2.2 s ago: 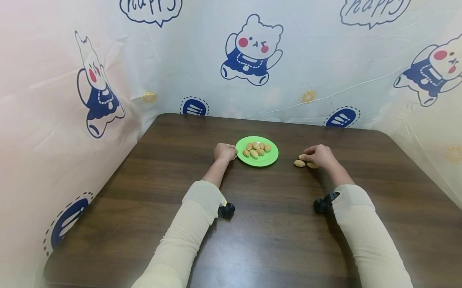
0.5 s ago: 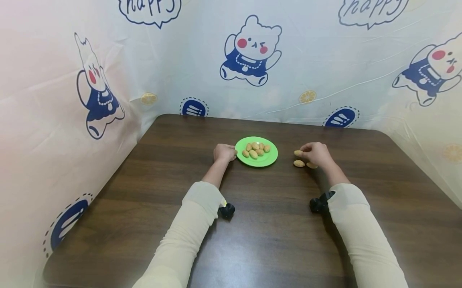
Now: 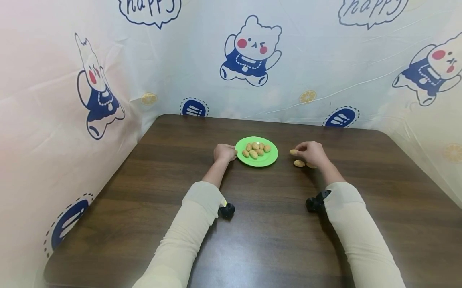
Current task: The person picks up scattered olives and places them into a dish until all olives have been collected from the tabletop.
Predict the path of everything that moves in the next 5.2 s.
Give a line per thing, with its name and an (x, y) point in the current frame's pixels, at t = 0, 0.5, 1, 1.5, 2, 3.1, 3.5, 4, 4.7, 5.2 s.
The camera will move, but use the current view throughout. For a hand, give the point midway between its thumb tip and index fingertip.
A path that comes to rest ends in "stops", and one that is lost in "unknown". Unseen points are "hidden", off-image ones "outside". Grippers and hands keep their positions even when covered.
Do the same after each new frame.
tan olive: (294, 152) (287, 151) (282, 150) (277, 150) (272, 150) (267, 152) stops
right hand: (288, 151) (282, 150) (276, 150) (270, 150) (266, 150) (261, 151) (261, 151) (261, 151) (272, 149) (282, 152)

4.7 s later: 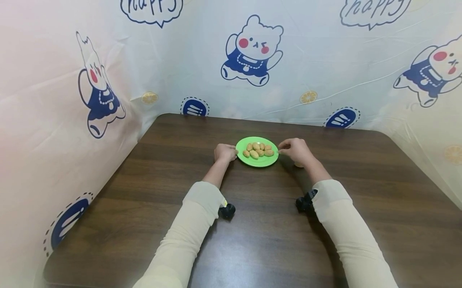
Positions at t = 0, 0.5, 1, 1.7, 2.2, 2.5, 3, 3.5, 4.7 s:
tan olive: (313, 165) (313, 165) (313, 165) (314, 166) (315, 167) (315, 167) (312, 164) (308, 160) (293, 156)
right hand: (273, 150) (282, 152) (293, 157) (304, 163) (306, 166) (307, 167) (303, 164) (301, 161) (285, 156)

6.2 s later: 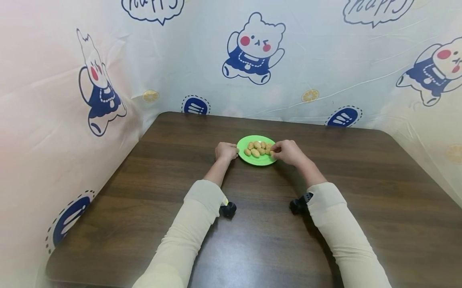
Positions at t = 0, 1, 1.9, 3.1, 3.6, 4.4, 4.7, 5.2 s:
right hand: (265, 153) (258, 153) (257, 153) (259, 154) (266, 154) (276, 155) (282, 155) (288, 157)

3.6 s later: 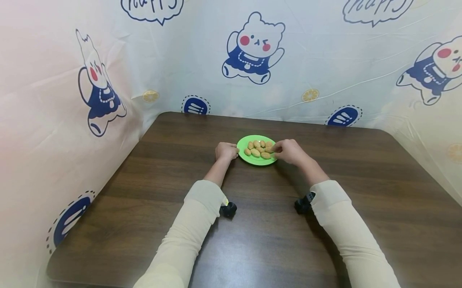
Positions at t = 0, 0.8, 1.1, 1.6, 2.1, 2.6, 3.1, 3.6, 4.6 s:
tan olive: hidden hidden hidden (300, 163) (300, 162) (300, 162) (297, 159) (293, 156) (283, 151)
right hand: (266, 153) (276, 154) (282, 155) (288, 157) (292, 161) (293, 162) (290, 160) (285, 156) (275, 151)

